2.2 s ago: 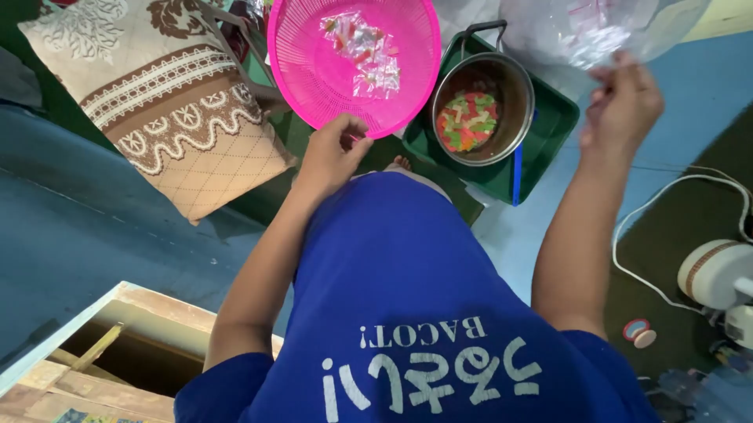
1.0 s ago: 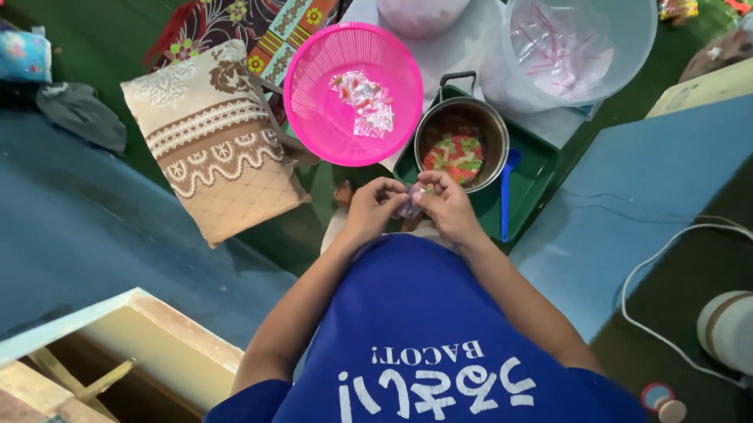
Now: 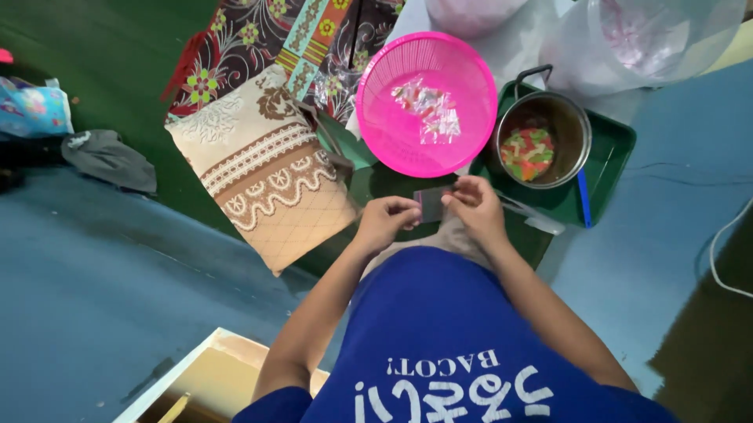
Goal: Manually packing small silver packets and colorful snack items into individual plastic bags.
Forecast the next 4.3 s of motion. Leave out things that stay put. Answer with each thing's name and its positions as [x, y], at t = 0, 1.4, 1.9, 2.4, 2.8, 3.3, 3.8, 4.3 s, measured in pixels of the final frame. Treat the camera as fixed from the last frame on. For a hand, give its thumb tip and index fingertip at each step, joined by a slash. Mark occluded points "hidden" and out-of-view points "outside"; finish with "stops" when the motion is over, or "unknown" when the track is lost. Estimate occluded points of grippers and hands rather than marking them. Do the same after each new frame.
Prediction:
small clear zip bag: [432, 204] [420, 188] [447, 183] [511, 176] [579, 144] [600, 143] [584, 132] [613, 92]
left hand: [418, 214]/[417, 207] [409, 185]/[408, 177] [442, 179]/[441, 174] [498, 177]/[500, 173] [467, 143]/[463, 142] [442, 148]/[436, 127] [427, 135]/[427, 133] [415, 117]/[413, 121]
right hand: [442, 200]/[462, 180] [441, 177]/[431, 173] [513, 157]/[513, 145] [536, 173]/[528, 164] [583, 140]/[590, 133] [613, 142]/[608, 135] [600, 138]/[598, 129] [628, 94]/[634, 83]

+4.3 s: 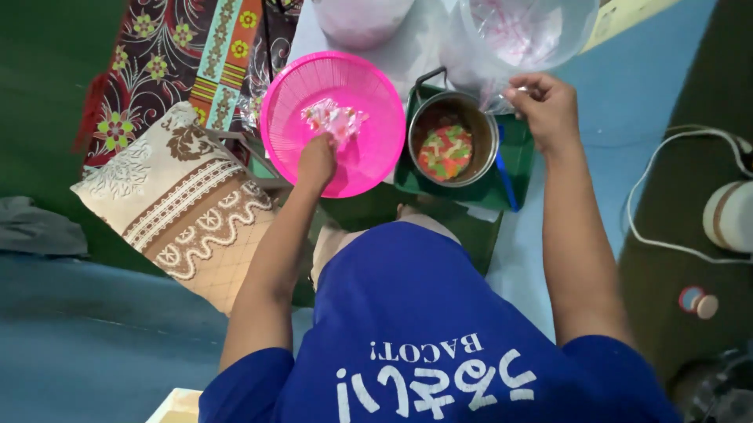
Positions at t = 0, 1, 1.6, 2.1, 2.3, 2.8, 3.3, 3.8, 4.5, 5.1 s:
small clear zip bag with colorful snacks: [332, 132] [374, 189] [373, 209] [372, 210] [366, 207] [381, 214] [385, 205] [459, 131] [420, 166] [388, 195]
left hand: [332, 144]/[332, 148] [369, 180]/[362, 183] [385, 219]/[369, 187] [379, 223]/[377, 219] [383, 225]/[378, 223] [373, 223]/[367, 221] [371, 212]/[366, 202] [375, 205]/[369, 194] [366, 213]/[365, 206] [393, 216]/[379, 194]
right hand: [511, 96]/[513, 86] [390, 184]/[391, 170] [382, 201]/[380, 195] [372, 227]/[373, 210] [378, 225]/[377, 214] [380, 221]/[386, 216] [401, 193]/[399, 191] [474, 143]/[477, 130] [553, 83]/[554, 78] [391, 194]/[398, 189]

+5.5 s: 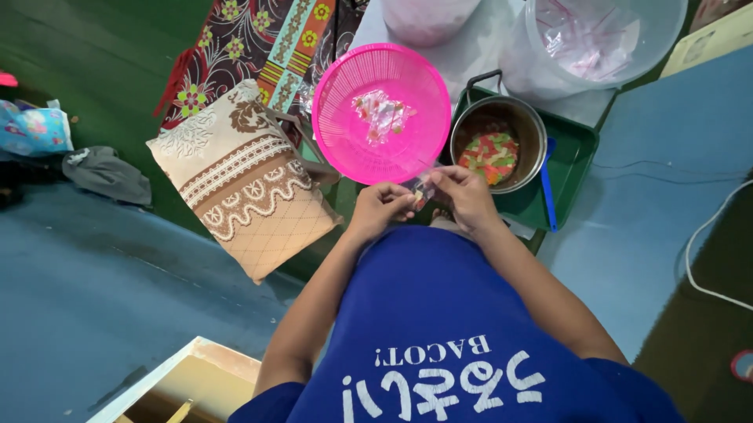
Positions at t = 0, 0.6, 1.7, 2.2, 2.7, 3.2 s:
small clear zip bag with colorful snacks: [420, 190] [416, 188] [416, 196] [486, 147] [551, 105] hidden
left hand: [412, 199]/[410, 195] [408, 203]/[407, 197] [404, 193]/[404, 183] [406, 192]/[404, 187] [401, 195]/[401, 192] [388, 164]/[385, 157]
right hand: [433, 175]/[433, 172] [407, 203]/[420, 192] [433, 183]/[423, 179] [492, 152]/[496, 143] [579, 101]/[585, 90] [547, 125]/[536, 119]

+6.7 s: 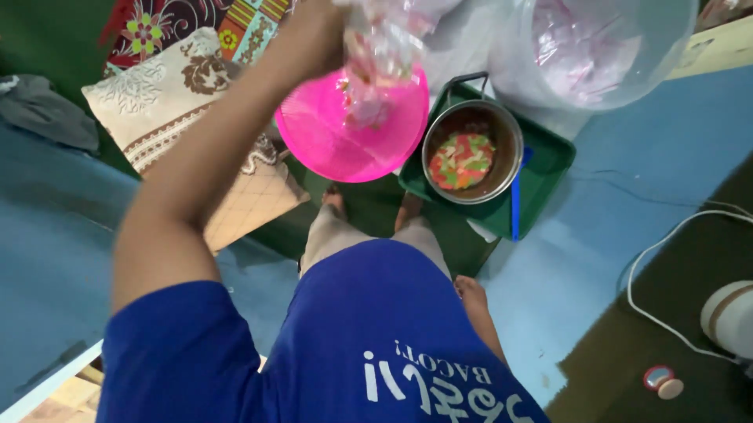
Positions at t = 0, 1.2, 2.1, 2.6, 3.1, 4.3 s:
handful of clear snack packets: [379, 61] [336, 80] [336, 80] [336, 80] [336, 80] hidden
right hand: [460, 281]/[454, 282] [476, 250]/[471, 247] [436, 263]/[436, 259] [455, 251]/[446, 248] [451, 237]/[451, 235] [338, 201]/[341, 196]

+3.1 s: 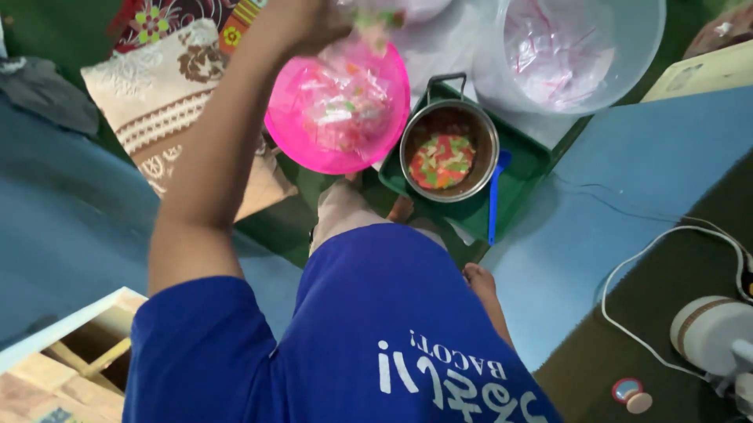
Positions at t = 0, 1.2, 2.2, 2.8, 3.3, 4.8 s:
small clear zip bag with colorful snacks: hidden [348, 229] [329, 250] [349, 221] [341, 232] [495, 159]
left hand: [339, 46]/[318, 13] [353, 251]/[353, 230] [323, 252]/[327, 246] [347, 243]/[343, 237] [333, 241]/[331, 244] [310, 243]/[310, 238]
right hand: [463, 267]/[463, 264] [361, 236]/[364, 231] [337, 247]/[340, 243] [335, 245]/[343, 236] [343, 241]/[344, 243] [522, 167]/[526, 155]

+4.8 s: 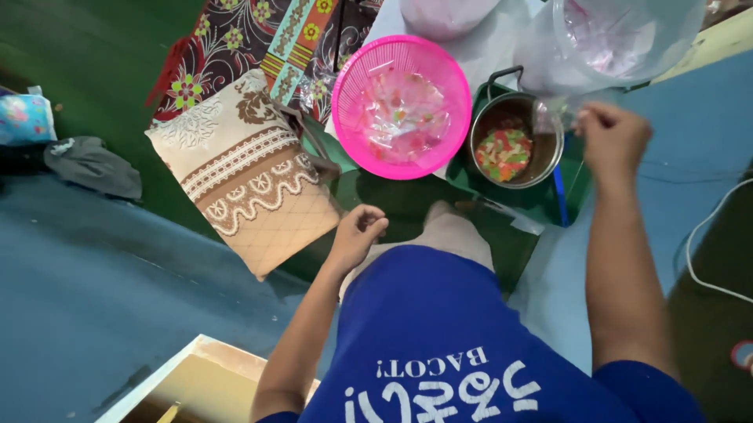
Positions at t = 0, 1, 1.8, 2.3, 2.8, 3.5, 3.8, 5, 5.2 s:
small clear zip bag with colorful snacks: hidden [400, 130] [410, 204] [424, 201] [410, 208] [422, 212] [418, 205] [465, 173] [523, 135]
left hand: [383, 222]/[382, 218] [407, 142]/[399, 139] [417, 204]/[407, 188] [422, 207]/[414, 192] [406, 216]/[395, 193] [419, 220]/[421, 214] [422, 222]/[418, 218] [421, 200]/[419, 191] [417, 204]/[415, 199]
right hand: [585, 116]/[586, 105] [506, 222]/[500, 216] [424, 196]/[425, 187] [438, 215]/[438, 203] [425, 216]/[421, 210] [425, 218]/[427, 197] [419, 221]/[426, 211] [497, 172]/[497, 165] [547, 143]/[547, 134]

